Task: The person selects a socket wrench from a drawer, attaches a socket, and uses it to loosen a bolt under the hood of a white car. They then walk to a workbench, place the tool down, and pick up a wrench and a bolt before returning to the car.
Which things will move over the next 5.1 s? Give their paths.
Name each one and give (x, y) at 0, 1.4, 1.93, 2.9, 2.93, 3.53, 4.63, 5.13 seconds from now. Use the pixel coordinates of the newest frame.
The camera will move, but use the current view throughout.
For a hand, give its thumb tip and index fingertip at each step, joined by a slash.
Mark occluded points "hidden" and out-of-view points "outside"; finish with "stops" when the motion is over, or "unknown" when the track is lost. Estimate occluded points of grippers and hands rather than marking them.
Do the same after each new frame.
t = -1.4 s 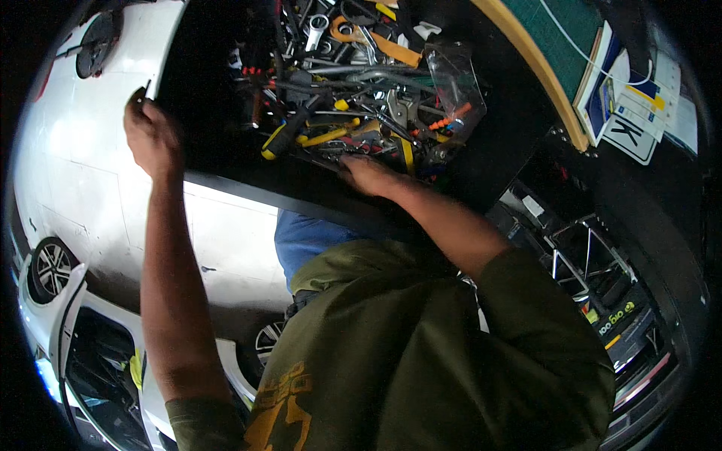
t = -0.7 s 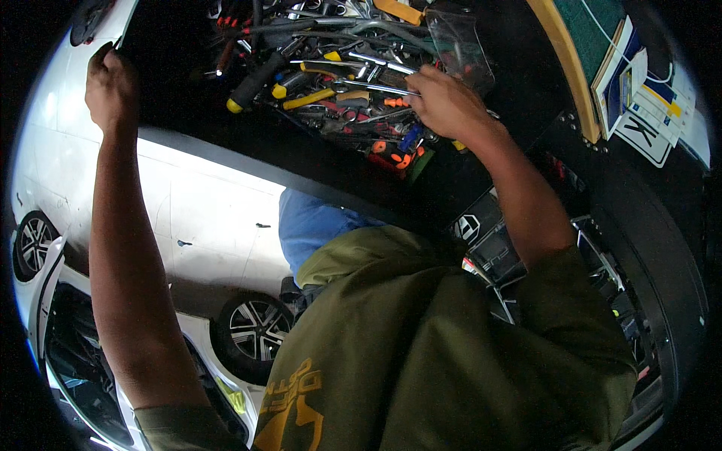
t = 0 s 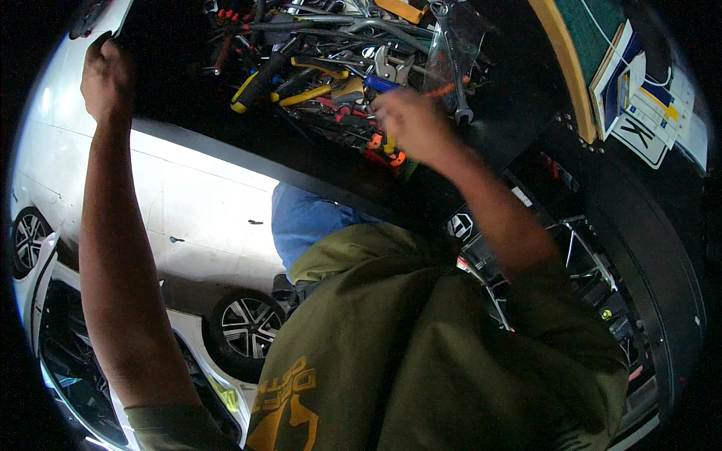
long black bit extension with silver collar: hidden hidden (422, 175) (226, 228) (191, 226) hidden hidden hidden
left hand: (108, 43)/(109, 32) (110, 38)/(107, 34) (110, 38)/(106, 35) (136, 230)/(144, 222) (126, 228)/(137, 217) unknown
right hand: (384, 117)/(378, 107) (384, 156)/(386, 149) (416, 181)/(418, 184) (226, 210)/(221, 229) (200, 224)/(199, 239) (33, 289)/(41, 287) unknown

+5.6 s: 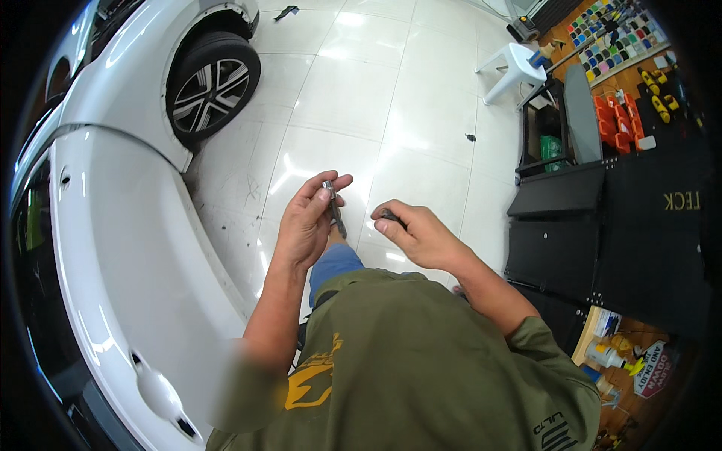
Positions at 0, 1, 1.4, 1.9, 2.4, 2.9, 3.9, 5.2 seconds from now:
short black driver bit with chrome socket: (335, 209) outside outside outside outside outside outside outside
long black bit extension with silver collar: (389, 215) outside outside outside outside outside outside outside
left hand: (329, 190)/(334, 175) outside outside outside outside outside outside outside
right hand: (384, 224)/(377, 216) outside outside outside outside outside outside outside

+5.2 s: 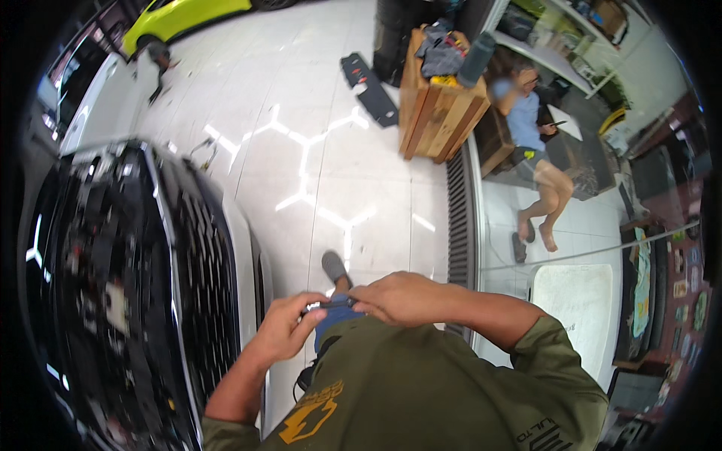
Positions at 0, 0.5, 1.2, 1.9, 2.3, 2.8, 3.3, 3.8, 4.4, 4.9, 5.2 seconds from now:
short black driver bit with chrome socket: (318, 306) (292, 113) hidden hidden hidden hidden hidden hidden hidden outside outside
long black bit extension with silver collar: (352, 302) (320, 107) (325, 21) outside outside outside outside outside outside outside outside
long chrome socket extension bar: hidden hidden outside (424, 3) (433, 5) outside outside outside outside outside outside
left hand: (324, 310)/(325, 300) (286, 108)/(284, 116) (317, 23)/(317, 27) outside outside outside outside outside outside outside outside
right hand: (360, 307)/(366, 300) (337, 101)/(346, 108) (336, 16)/(338, 20) (426, 4)/(431, 9) (428, 9)/(437, 13) outside outside outside outside outside outside

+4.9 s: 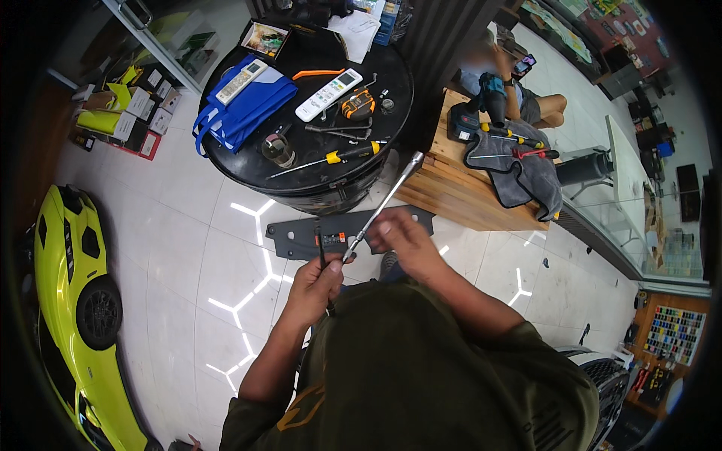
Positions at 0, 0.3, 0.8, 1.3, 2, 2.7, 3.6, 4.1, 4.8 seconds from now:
short black driver bit with chrome socket: (331, 307) (340, 307) (326, 311) (306, 312) (308, 324) (339, 315) (328, 264) (319, 268) (304, 275)
long black bit extension with silver collar: (322, 250) (328, 249) (317, 254) (321, 264) (302, 259) (346, 256) (347, 192) (484, 95) (377, 153)
long chrome socket extension bar: (382, 206) (388, 195) (385, 181) (389, 158) (376, 192) (366, 201) (376, 151) (550, 59) (398, 122)
left hand: (338, 262)/(348, 261) (336, 256)/(348, 256) (319, 280)/(329, 271) (311, 286)/(325, 284) (296, 277)/(313, 267) (334, 268)/(347, 265) (332, 274)/(339, 269) (306, 300)/(312, 295) (308, 277)/(316, 252)
right hand: (384, 223)/(380, 222) (372, 202)/(363, 208) (373, 188)/(362, 191) (376, 151)/(361, 153) (367, 181)/(353, 184) (350, 203)/(338, 205) (369, 134)/(351, 147) (517, 39)/(508, 52) (397, 99)/(384, 109)

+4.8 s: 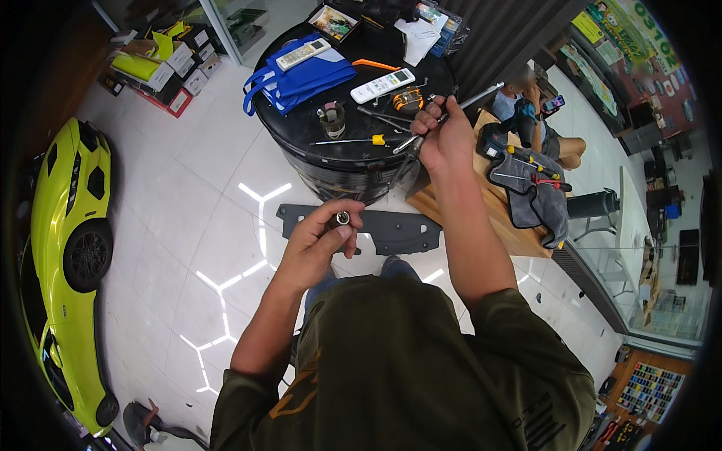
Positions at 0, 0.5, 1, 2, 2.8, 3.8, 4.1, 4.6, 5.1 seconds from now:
short black driver bit with chrome socket: (345, 225) (364, 212) (384, 227) hidden hidden hidden hidden hidden hidden
long black bit extension with silver collar: (426, 138) (405, 150) (416, 191) (375, 212) (337, 231) (354, 207) (392, 205) (394, 205) (392, 224)
long chrome socket extension bar: (448, 117) (440, 117) (458, 152) (465, 186) (443, 115) (453, 107) (477, 127) (462, 139) (471, 144)
left hand: (349, 229)/(361, 206) (368, 219)/(368, 200) (380, 237)/(382, 221) (369, 251)/(371, 255) (332, 247)/(335, 245) (354, 220)/(359, 212) (391, 219)/(393, 200) (396, 217)/(399, 217) (392, 230)/(398, 215)
right hand: (452, 97)/(441, 101) (443, 97)/(427, 104) (463, 133)/(444, 144) (463, 184)/(457, 179) (440, 105)/(437, 110) (456, 96)/(446, 96) (479, 119)/(467, 117) (462, 140)/(445, 145) (483, 135)/(462, 134)

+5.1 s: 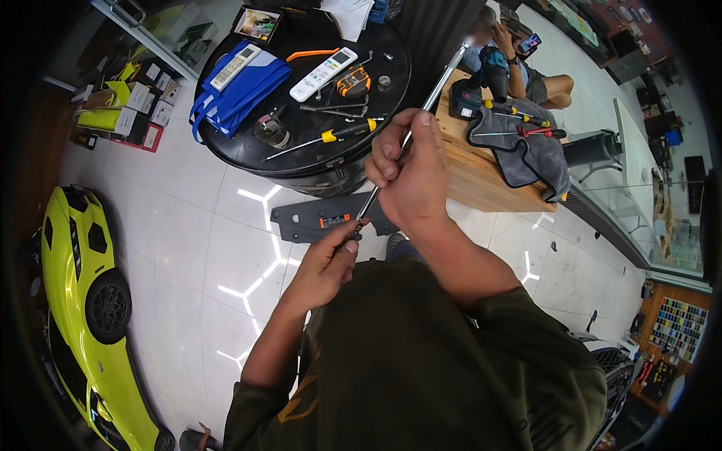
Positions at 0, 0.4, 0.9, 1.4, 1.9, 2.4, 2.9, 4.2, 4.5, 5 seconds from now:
short black driver bit with chrome socket: hidden hidden hidden hidden (294, 255) (315, 283) (317, 266) hidden hidden hidden
long black bit extension with silver collar: (352, 233) (346, 246) (326, 257) (291, 275) (236, 217) (298, 233) (266, 234) hidden hidden hidden
long chrome socket extension bar: (413, 130) (395, 146) (415, 95) (389, 54) (342, 191) (355, 196) (346, 187) (345, 284) (352, 287) (354, 294)
small chrome socket adapter: hidden hidden hidden hidden (334, 213) (342, 208) (289, 206) hidden hidden hidden
left hand: (352, 242)/(359, 221) (347, 253)/(354, 236) (326, 266)/(332, 250) (295, 280)/(300, 267) (214, 202)/(223, 189) (305, 208)/(314, 201) (284, 210)/(291, 195) (280, 289)/(283, 303) (281, 285)/(288, 300) (301, 299)/(300, 302)
right hand: (425, 115)/(398, 120) (397, 151)/(379, 161) (408, 103)/(410, 104) (392, 59)/(395, 55) (338, 209)/(332, 206) (349, 217)/(342, 203) (351, 205)/(344, 203) (343, 291)/(353, 284) (346, 295)/(356, 287) (355, 296)/(365, 293)

